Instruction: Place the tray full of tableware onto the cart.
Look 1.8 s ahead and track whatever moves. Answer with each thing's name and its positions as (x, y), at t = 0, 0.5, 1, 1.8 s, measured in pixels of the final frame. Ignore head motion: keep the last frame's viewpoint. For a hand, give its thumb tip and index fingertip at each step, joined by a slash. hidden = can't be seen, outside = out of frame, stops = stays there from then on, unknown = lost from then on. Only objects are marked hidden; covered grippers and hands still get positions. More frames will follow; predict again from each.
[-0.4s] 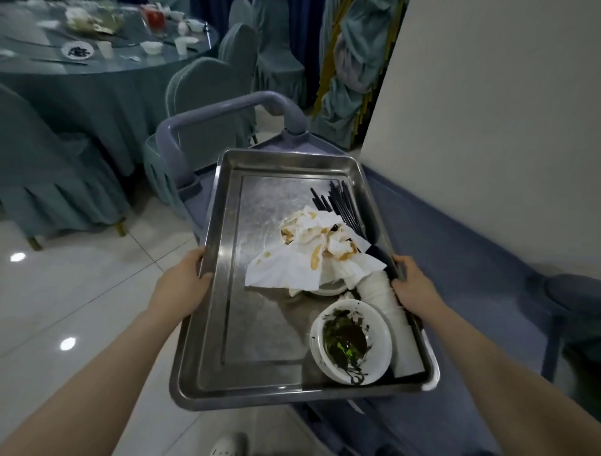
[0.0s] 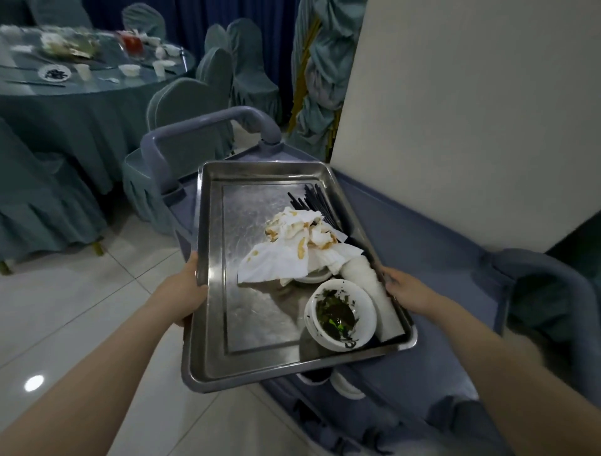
metal tray of dirty tableware: (286, 263) (293, 271) (314, 268) (345, 223)
left hand: (210, 281)/(200, 247) (260, 308)/(231, 276) (295, 328)/(272, 293) (325, 297)/(326, 262)
right hand: (385, 283)/(373, 269) (393, 400)/(420, 374) (322, 428)/(360, 399) (420, 343)/(422, 331)

